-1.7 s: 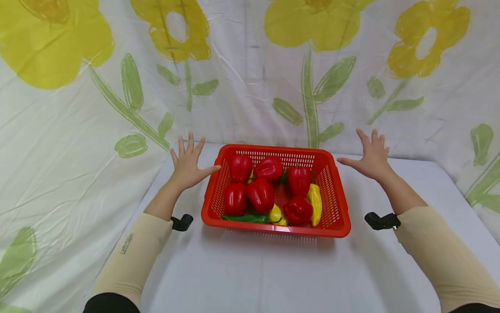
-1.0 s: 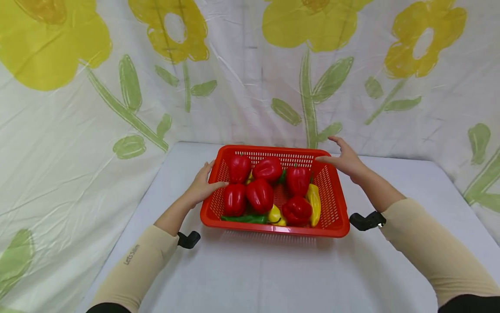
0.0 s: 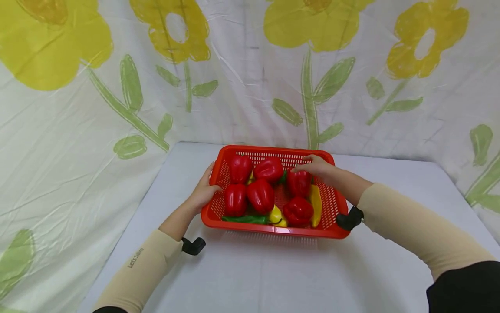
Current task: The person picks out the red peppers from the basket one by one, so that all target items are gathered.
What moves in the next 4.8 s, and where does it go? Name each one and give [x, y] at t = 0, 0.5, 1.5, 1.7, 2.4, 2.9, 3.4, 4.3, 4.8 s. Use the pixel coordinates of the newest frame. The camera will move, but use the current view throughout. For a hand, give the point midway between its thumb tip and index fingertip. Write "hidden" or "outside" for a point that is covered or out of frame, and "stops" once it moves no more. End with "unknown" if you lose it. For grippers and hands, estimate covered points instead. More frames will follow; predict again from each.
red bell pepper: [298, 183] [298, 185] [296, 184] [296, 183] [295, 179] [296, 176] [300, 174] [324, 164] [342, 160]
right hand: [295, 164] [286, 173] [283, 174] [282, 175] [283, 169] [287, 167] [292, 165] [322, 157] [340, 153]

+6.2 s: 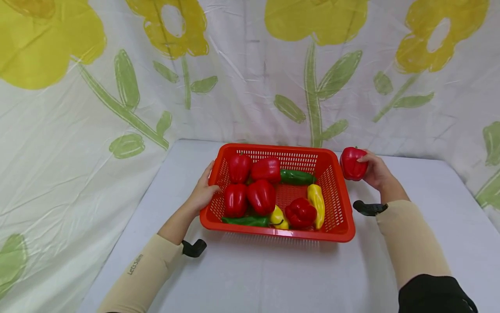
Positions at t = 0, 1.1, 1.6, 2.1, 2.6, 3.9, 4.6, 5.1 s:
red bell pepper: [353, 163] [347, 174] stops
right hand: [352, 153] [345, 164] [343, 163] [344, 161] [346, 162] [360, 156] [355, 150] [340, 143]

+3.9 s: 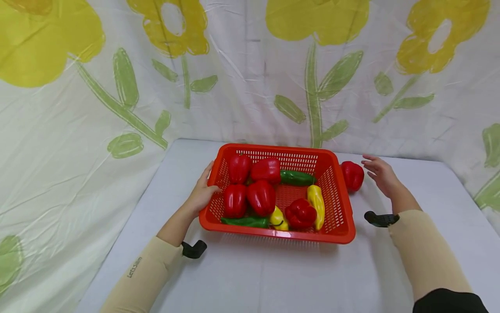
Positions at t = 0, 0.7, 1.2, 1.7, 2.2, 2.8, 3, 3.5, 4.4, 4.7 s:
right hand: [360, 156] [355, 151] [340, 144] [316, 148] [290, 161] [272, 171] [271, 171] [267, 164] [260, 162] [258, 162]

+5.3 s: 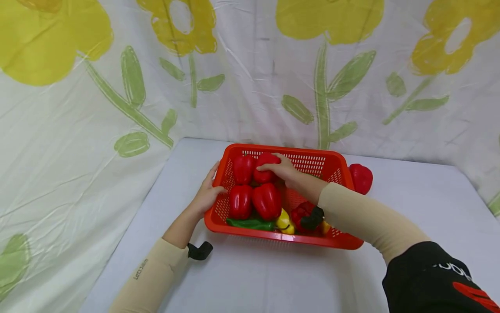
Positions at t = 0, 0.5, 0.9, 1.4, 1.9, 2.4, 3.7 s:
red bell pepper: [266, 168] [269, 167] [277, 166] [294, 163] [311, 165] [330, 164] [373, 159]
right hand: [261, 161] [263, 157] [269, 154] [285, 149] [303, 151] [324, 150] [371, 146]

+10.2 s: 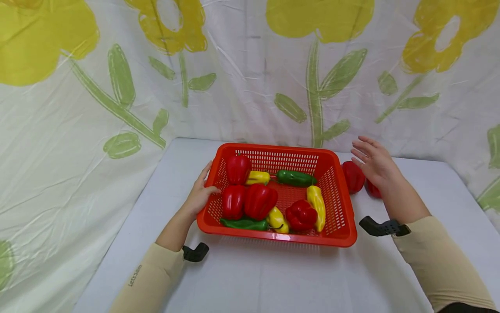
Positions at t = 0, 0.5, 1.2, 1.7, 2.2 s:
right hand: [354, 135] [324, 130] [292, 134] [275, 137] [257, 140]

